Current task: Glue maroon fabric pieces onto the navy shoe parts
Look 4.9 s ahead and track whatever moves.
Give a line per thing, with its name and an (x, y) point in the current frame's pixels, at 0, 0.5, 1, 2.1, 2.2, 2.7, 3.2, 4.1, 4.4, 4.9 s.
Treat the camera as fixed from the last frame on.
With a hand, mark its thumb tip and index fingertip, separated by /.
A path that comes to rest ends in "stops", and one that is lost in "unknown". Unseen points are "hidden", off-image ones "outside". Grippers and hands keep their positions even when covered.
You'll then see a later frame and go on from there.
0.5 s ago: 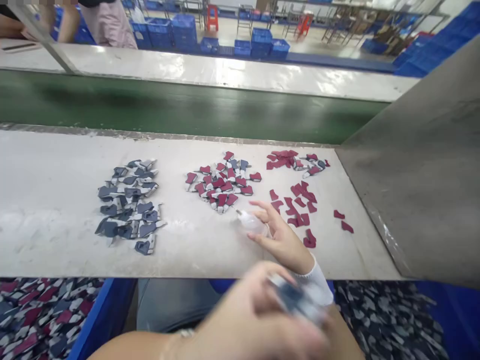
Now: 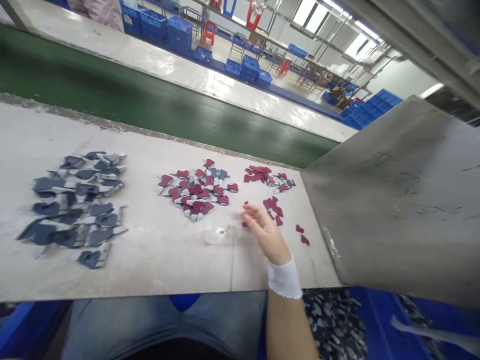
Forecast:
navy and grey shoe part: (240, 295) (221, 284) (207, 276) (197, 249) (196, 251) (203, 269) (205, 269) (207, 284) (205, 283) (196, 296)
maroon fabric piece: (246, 205) (242, 211) (216, 288) (201, 276) (201, 280) (207, 280) (204, 276) (207, 295) (205, 291) hidden
right hand: (243, 215)/(240, 207) (242, 214)/(244, 216) (218, 290)/(225, 289) (207, 274)/(199, 280) (205, 276)/(196, 286) (214, 278)/(215, 280) (208, 277)/(218, 275) (218, 281)/(211, 297) (212, 288)/(201, 283) (219, 298)/(192, 283)

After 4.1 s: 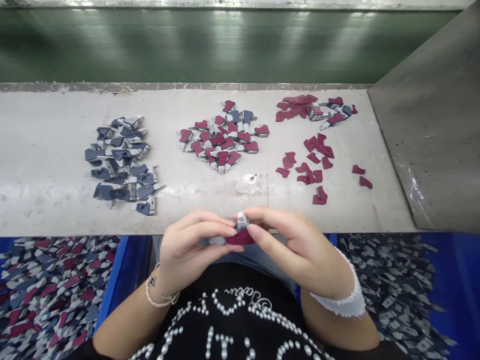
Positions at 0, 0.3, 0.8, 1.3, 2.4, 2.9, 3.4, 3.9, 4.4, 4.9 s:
clear plastic glue bottle: (248, 184) (248, 184) (248, 184) (248, 184) hidden (301, 205) (320, 246) (298, 252) stops
navy and grey shoe part: (239, 229) (237, 228) (230, 238) (227, 233) (225, 176) stops
navy and grey shoe part: hidden hidden hidden hidden hidden (206, 188) (231, 221) (232, 226) stops
maroon fabric piece: (239, 238) (236, 235) hidden hidden (225, 173) stops
left hand: (238, 247)/(236, 230) (237, 241)/(233, 227) (239, 241)/(226, 241) (243, 243)/(224, 242) (162, 194)/(173, 189) (199, 178)/(200, 162) (245, 235)/(233, 202) (250, 238)/(232, 210) stops
right hand: (249, 226)/(243, 240) (244, 233)/(232, 228) (253, 241)/(223, 228) (239, 236)/(213, 224) unknown

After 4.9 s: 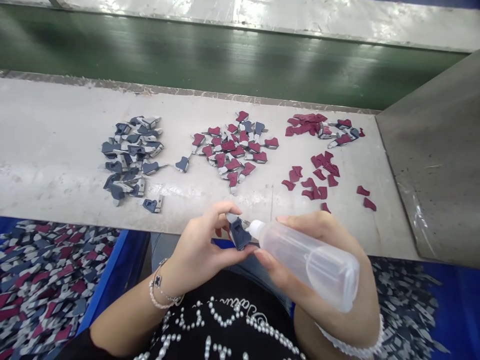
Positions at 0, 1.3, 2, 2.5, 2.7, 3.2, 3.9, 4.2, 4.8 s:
clear plastic glue bottle: (307, 261) (298, 274) (305, 273) (310, 270) (306, 270) (336, 256) (260, 197) stops
navy and grey shoe part: (239, 232) (235, 228) (231, 223) (232, 224) (231, 226) (224, 225) (221, 217) (229, 222) (229, 220)
left hand: (254, 244)/(241, 215) (239, 240)/(236, 211) (240, 233)/(230, 206) (244, 237)/(231, 208) (243, 238)/(230, 208) (246, 243)/(222, 214) (228, 224)/(220, 213) (236, 225)/(228, 217) (236, 224)/(227, 217)
right hand: (260, 248)/(278, 237) (248, 271)/(275, 259) (252, 264)/(277, 261) (254, 256)/(288, 260) (251, 261)/(287, 258) (271, 252)/(290, 219) (274, 196)/(276, 175) (289, 168)/(292, 162) (287, 172)/(289, 169)

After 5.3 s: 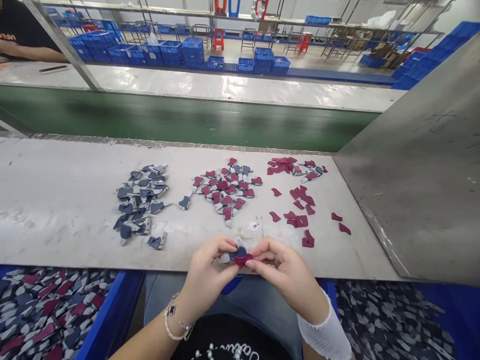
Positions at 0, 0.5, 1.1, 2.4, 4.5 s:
navy and grey shoe part: (237, 253) (238, 257) (237, 258) (235, 265) (222, 280)
maroon fabric piece: (243, 260) (241, 260) (240, 263) (236, 272) hidden
left hand: (234, 262)/(234, 254) (240, 266)/(238, 260) (239, 270)/(236, 264) (240, 277)/(236, 268) (228, 291)/(225, 292)
right hand: (244, 261)/(249, 261) (243, 256)/(251, 259) (244, 253)/(240, 251) (244, 259)/(241, 267) unknown

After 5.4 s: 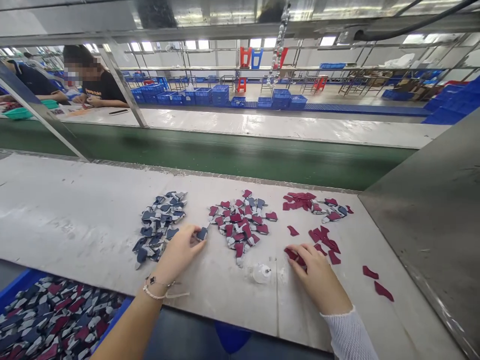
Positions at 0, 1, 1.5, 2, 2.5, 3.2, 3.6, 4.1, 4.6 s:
clear plastic glue bottle: (261, 274) (319, 345) (293, 338) (284, 339) (286, 338) (287, 353) (290, 357) (292, 352) (300, 342)
navy and grey shoe part: (201, 234) (241, 300) (241, 298) (242, 307) (243, 304) (244, 305) (245, 305) (246, 306) (245, 301)
left hand: (207, 237)/(205, 231) (241, 321)/(237, 274) (251, 318)/(238, 281) (252, 331)/(241, 289) (251, 329)/(242, 286) (251, 329)/(244, 286) (250, 328)/(246, 285) (250, 330)/(246, 285) (251, 322)/(244, 285)
right hand: (293, 258)/(288, 248) (293, 348)/(288, 304) (262, 334)/(274, 322) (256, 328)/(262, 319) (255, 326)/(260, 316) (253, 342)/(266, 339) (258, 348)/(269, 346) (260, 348)/(272, 340) (265, 334)/(278, 335)

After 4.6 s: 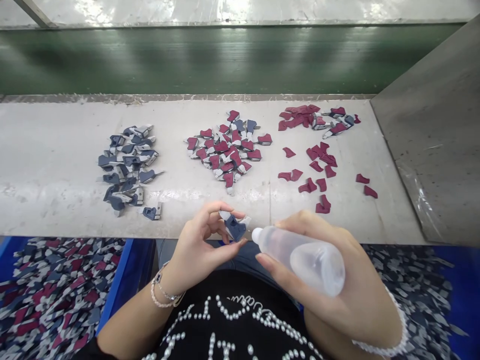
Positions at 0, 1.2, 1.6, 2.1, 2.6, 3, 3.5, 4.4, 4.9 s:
clear plastic glue bottle: (301, 257) (322, 242) (251, 191) (247, 196) stops
navy and grey shoe part: (235, 226) (231, 226) (217, 218) (221, 223) (229, 227) (232, 221) (237, 225) (237, 232) (236, 232)
maroon fabric piece: (284, 176) (284, 176) (284, 176) (285, 174) (280, 181) (259, 240) (240, 235) stops
left hand: (244, 241)/(233, 212) (243, 243)/(225, 214) (227, 229)/(218, 214) (224, 229)/(221, 218) (234, 235)/(225, 225) (236, 229)/(228, 221) (239, 231)/(233, 224) (244, 241)/(242, 236) (240, 242)/(237, 237)
right hand: (260, 256)/(275, 254) (274, 248)/(287, 216) (244, 203)/(244, 179) (284, 176)/(283, 171) (278, 182)/(279, 184) (258, 234)/(249, 227) (247, 232)/(250, 237) (244, 227)/(241, 226) (242, 228)/(237, 231)

